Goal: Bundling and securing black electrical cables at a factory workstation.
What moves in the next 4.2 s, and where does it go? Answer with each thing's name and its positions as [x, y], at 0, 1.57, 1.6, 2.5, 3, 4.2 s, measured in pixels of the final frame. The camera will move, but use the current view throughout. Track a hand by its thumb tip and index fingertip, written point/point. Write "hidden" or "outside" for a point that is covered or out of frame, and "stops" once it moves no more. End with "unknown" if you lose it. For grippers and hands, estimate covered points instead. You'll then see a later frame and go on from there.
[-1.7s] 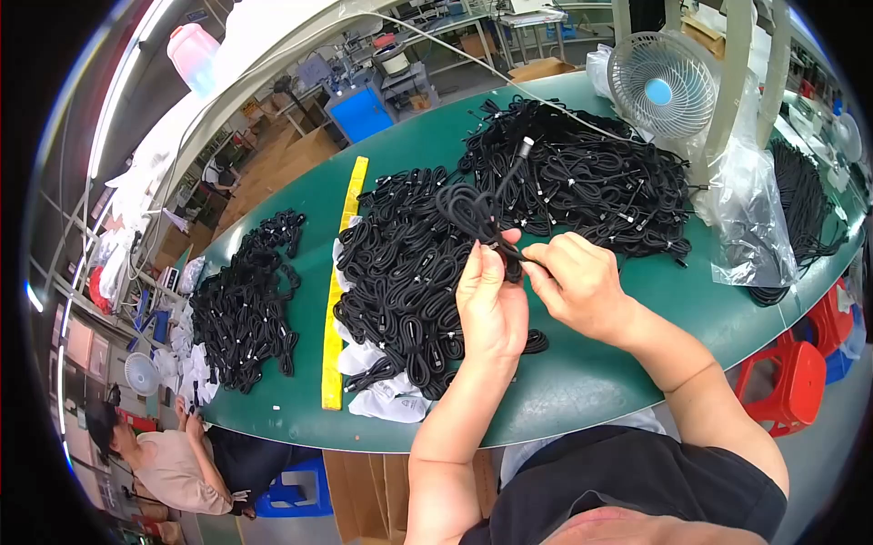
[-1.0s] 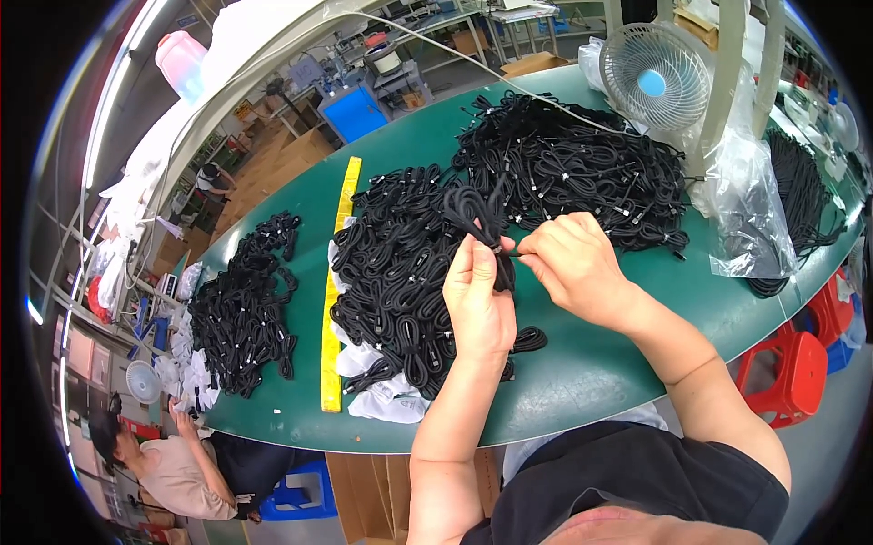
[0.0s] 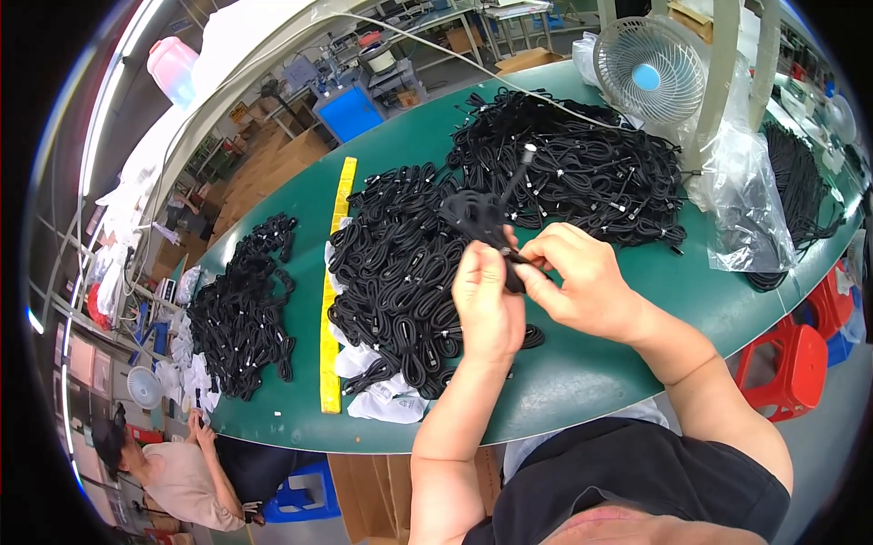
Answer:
coiled black cable: [491, 233] [527, 231] [523, 234] [497, 242] [486, 240] [498, 242]
left hand: [486, 252]/[500, 239] [495, 267]/[507, 216] [519, 275]/[507, 219] [501, 250]/[496, 223] [488, 246]/[490, 234] [456, 242]/[462, 222]
right hand: [529, 268]/[536, 261] [541, 226]/[541, 197] [540, 230]/[539, 200] [550, 258]/[560, 255] [547, 262]/[551, 254] [534, 236]/[528, 224]

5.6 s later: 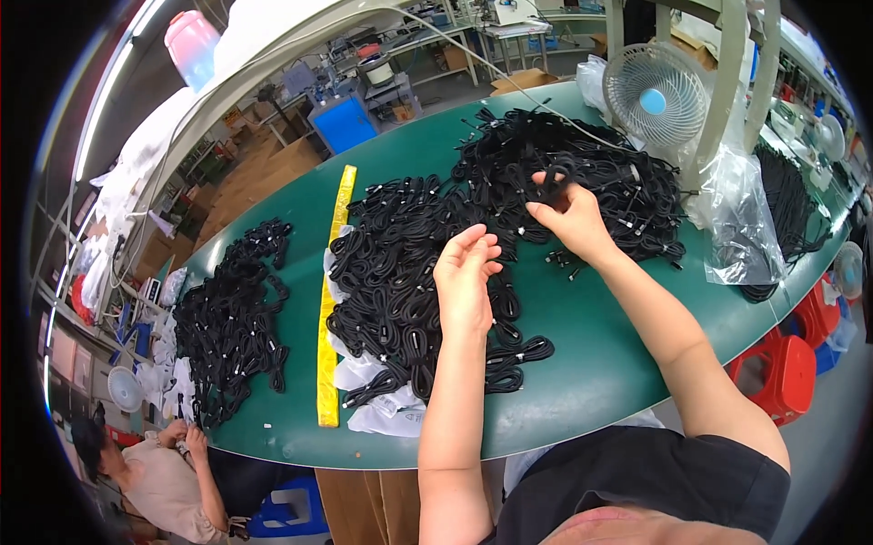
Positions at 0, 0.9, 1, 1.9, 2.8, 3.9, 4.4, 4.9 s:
coiled black cable: [543, 189] [556, 243] [557, 252] [544, 242] [517, 240] [470, 248] [491, 250] [497, 247]
left hand: [481, 241]/[482, 229] [542, 260]/[543, 242] [548, 261]/[550, 245] [534, 256]/[553, 257] [531, 258]/[528, 240] [478, 258]/[474, 218] [510, 261]/[499, 224] [499, 253]/[498, 220]
right hand: [533, 209]/[537, 183] [566, 234]/[576, 205] [563, 233]/[568, 227] [550, 246]/[556, 252] [534, 237]/[543, 243] [531, 284]/[537, 278] [533, 284]/[542, 275] [535, 291]/[544, 264]

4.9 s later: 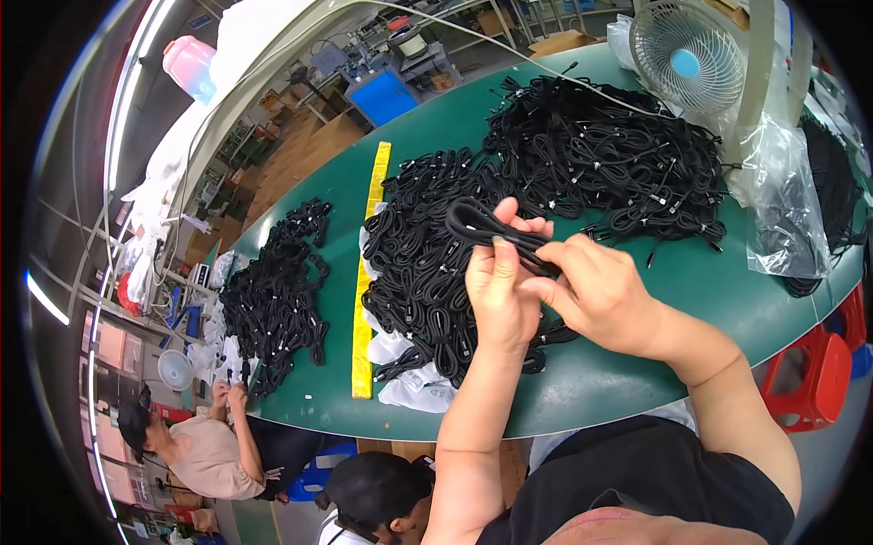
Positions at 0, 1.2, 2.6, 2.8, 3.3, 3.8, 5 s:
coiled black cable: [502, 234] [572, 226] [571, 226] [582, 218] [587, 217] hidden hidden
left hand: [504, 241]/[507, 204] [518, 231]/[549, 211] [549, 253]/[541, 230] [549, 232]/[550, 218] [561, 241]/[561, 226] [443, 232]/[430, 231] [482, 227]/[490, 197]
right hand: [542, 281]/[551, 254] [612, 163]/[586, 192] [584, 170]/[582, 193] [592, 160]/[593, 184] [591, 158]/[597, 177] [568, 234]/[567, 219] [549, 247]/[548, 230]

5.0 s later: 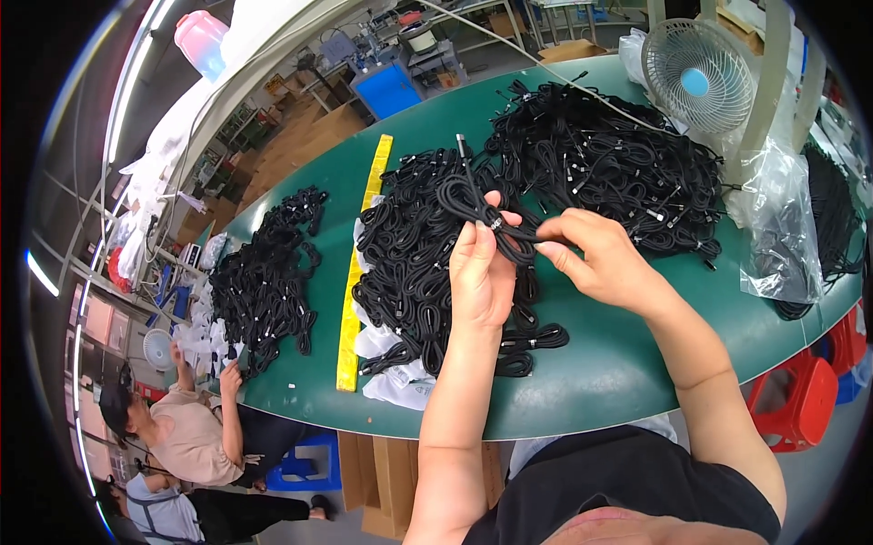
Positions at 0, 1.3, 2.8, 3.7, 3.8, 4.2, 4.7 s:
coiled black cable: [488, 219] [529, 226] [572, 231] [505, 237] [499, 234] [504, 231] [506, 228]
left hand: [482, 227]/[492, 197] [514, 229]/[536, 211] [557, 270]/[558, 219] [504, 244]/[494, 210] [503, 241]/[491, 203] [497, 235]/[503, 214] [503, 234]/[509, 211]
right hand: [547, 252]/[547, 235] [549, 264]/[557, 243] [618, 180]/[609, 194] [569, 237]/[571, 228] [559, 254]/[562, 243] [557, 253]/[564, 243] [551, 254]/[563, 248]

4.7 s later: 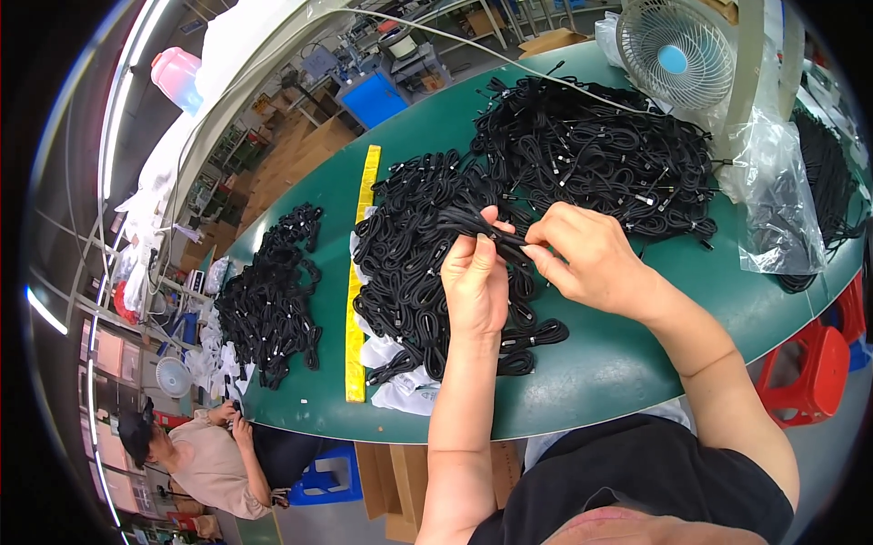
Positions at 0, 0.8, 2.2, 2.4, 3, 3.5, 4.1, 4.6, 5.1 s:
coiled black cable: [488, 232] [555, 236] [527, 230] [536, 227] [581, 231] [574, 223] [512, 216] hidden hidden
left hand: [486, 238]/[490, 214] [520, 238]/[560, 234] [490, 238]/[493, 232] [511, 243]/[507, 233] [574, 263]/[563, 245] [541, 241]/[544, 217] [488, 229]/[504, 230] [423, 233]/[440, 209] [348, 294]/[350, 260]
right hand: [536, 253]/[547, 246] [582, 200]/[561, 174] [553, 186]/[543, 211] [556, 178]/[547, 205] [590, 157]/[575, 169] [595, 154]/[579, 165] [578, 177]/[561, 161] [644, 527]/outside [526, 497]/[495, 519]

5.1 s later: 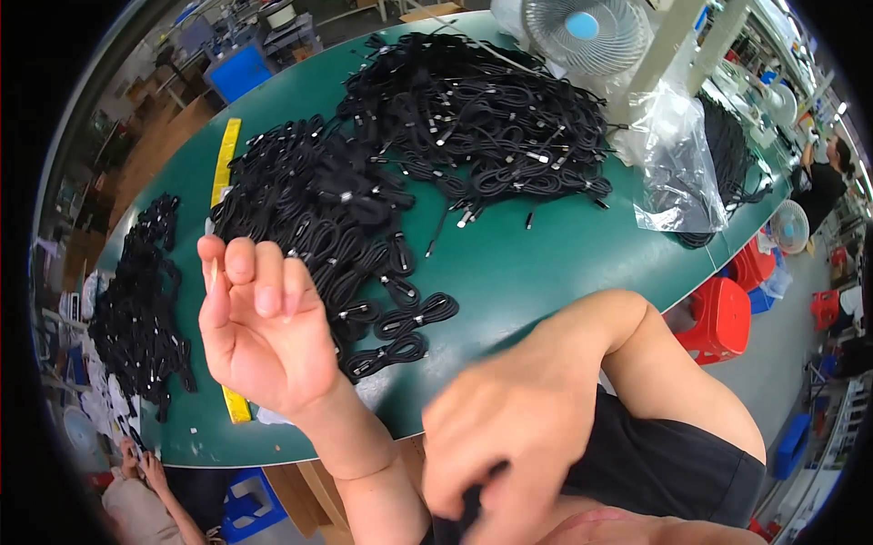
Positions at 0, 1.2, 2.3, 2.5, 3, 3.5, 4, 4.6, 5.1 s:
coiled black cable: hidden [367, 195] [361, 198] [383, 192] [432, 201] [418, 182] [377, 203] [363, 194] [394, 184]
left hand: [208, 286]/[206, 237] [350, 195]/[370, 162] [353, 217]/[364, 168] [386, 221]/[399, 171] [392, 202]/[437, 191] [369, 198]/[395, 171] [391, 221]/[385, 179] [354, 197]/[364, 179] [411, 200]/[415, 184]
right hand: [504, 514]/outside [422, 249]/[426, 222] [434, 235]/[440, 225] [441, 225]/[445, 219] [458, 180]/[468, 100] [452, 200]/[449, 130] [444, 223]/[445, 205] [459, 206]/[466, 194] [442, 219]/[460, 209]

